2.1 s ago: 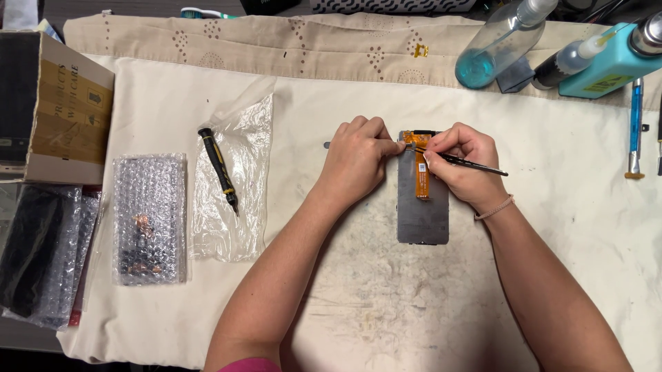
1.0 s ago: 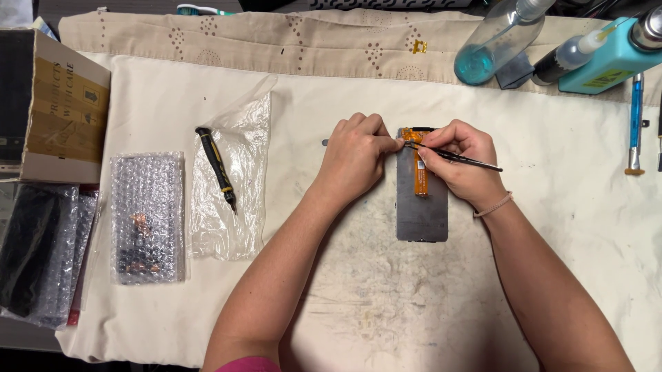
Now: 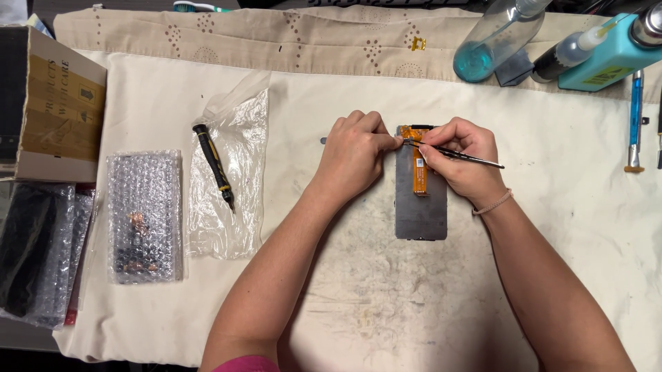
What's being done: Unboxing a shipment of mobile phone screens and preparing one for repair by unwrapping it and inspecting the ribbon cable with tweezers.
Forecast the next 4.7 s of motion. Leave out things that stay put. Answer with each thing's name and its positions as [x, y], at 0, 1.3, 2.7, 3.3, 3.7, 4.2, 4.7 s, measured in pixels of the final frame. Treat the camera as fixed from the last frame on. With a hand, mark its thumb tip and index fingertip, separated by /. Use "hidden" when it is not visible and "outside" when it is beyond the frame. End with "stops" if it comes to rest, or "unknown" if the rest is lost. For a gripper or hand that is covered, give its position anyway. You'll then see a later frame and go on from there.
black pointed tweezers: [455, 155] [459, 154] [454, 157] [479, 142] stops
left hand: [393, 141]/[396, 148] [394, 140]/[395, 147] [391, 141]/[394, 149] [406, 146]/[404, 127] [421, 164]/[417, 147] stops
right hand: [422, 148]/[430, 144] [426, 148]/[433, 145] [419, 151]/[427, 148] [439, 133]/[453, 123] [436, 131]/[447, 133] stops

